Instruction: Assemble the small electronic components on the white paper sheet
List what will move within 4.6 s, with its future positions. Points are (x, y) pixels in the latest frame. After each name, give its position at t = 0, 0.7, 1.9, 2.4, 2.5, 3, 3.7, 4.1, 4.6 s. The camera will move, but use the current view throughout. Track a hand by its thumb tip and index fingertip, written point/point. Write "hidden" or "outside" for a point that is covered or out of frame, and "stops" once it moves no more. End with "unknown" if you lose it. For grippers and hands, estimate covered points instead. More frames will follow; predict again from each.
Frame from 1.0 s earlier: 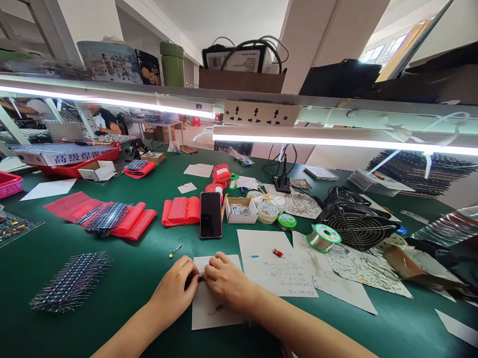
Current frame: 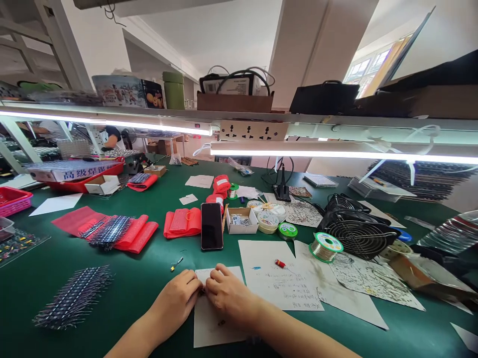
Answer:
left hand: (194, 287)/(201, 297) (192, 293)/(201, 299) (187, 289)/(192, 299) (188, 287)/(192, 297) (188, 287)/(193, 297) (188, 286)/(192, 298) (181, 281)/(185, 291) (171, 269)/(171, 277) (177, 255)/(174, 258)
right hand: (205, 302)/(209, 294) (207, 298)/(213, 300) (207, 303)/(207, 292) (203, 300)/(208, 298) (201, 298)/(206, 294) (198, 288)/(201, 294) (200, 293)/(202, 296) (194, 273)/(194, 272) (192, 258)/(187, 255)

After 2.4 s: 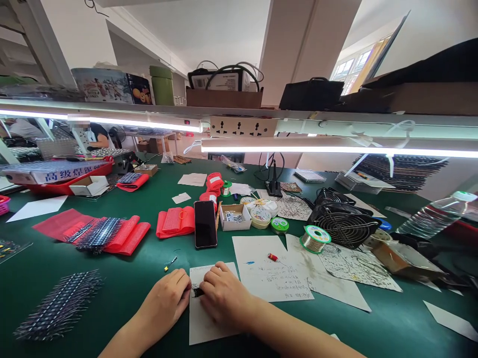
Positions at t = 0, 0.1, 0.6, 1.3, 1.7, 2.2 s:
left hand: (183, 285)/(188, 294) (183, 285)/(188, 295) (183, 284)/(187, 295) (176, 280)/(180, 289) (165, 269)/(165, 277) (171, 254)/(168, 258)
right hand: (199, 297)/(203, 294) (196, 295)/(201, 290) (194, 285)/(197, 291) (195, 290)/(198, 293) (189, 271)/(189, 270) (187, 256)/(181, 254)

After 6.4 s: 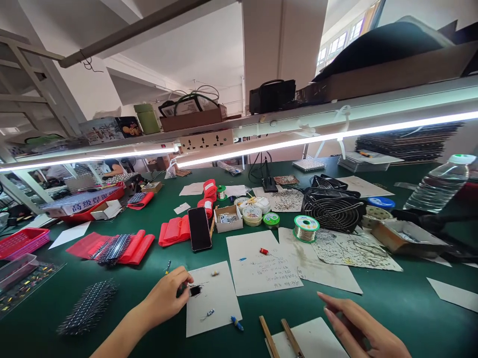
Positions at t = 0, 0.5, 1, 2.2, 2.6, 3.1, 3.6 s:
left hand: (186, 287)/(191, 289) (186, 285)/(187, 288) (187, 285)/(188, 289) (190, 311)/(189, 291) (193, 312)/(195, 293) stops

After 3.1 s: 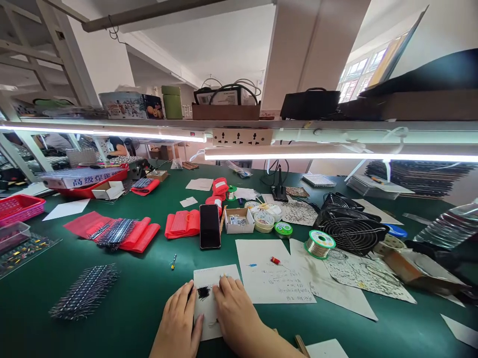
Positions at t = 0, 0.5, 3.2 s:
small black component with wire leads: (203, 292) (203, 292) (204, 276)
left hand: (196, 313)/(198, 288) (196, 312)/(199, 287) (199, 279)/(198, 283)
right hand: (216, 302)/(213, 284) (212, 305)/(209, 285) outside/(357, 348)

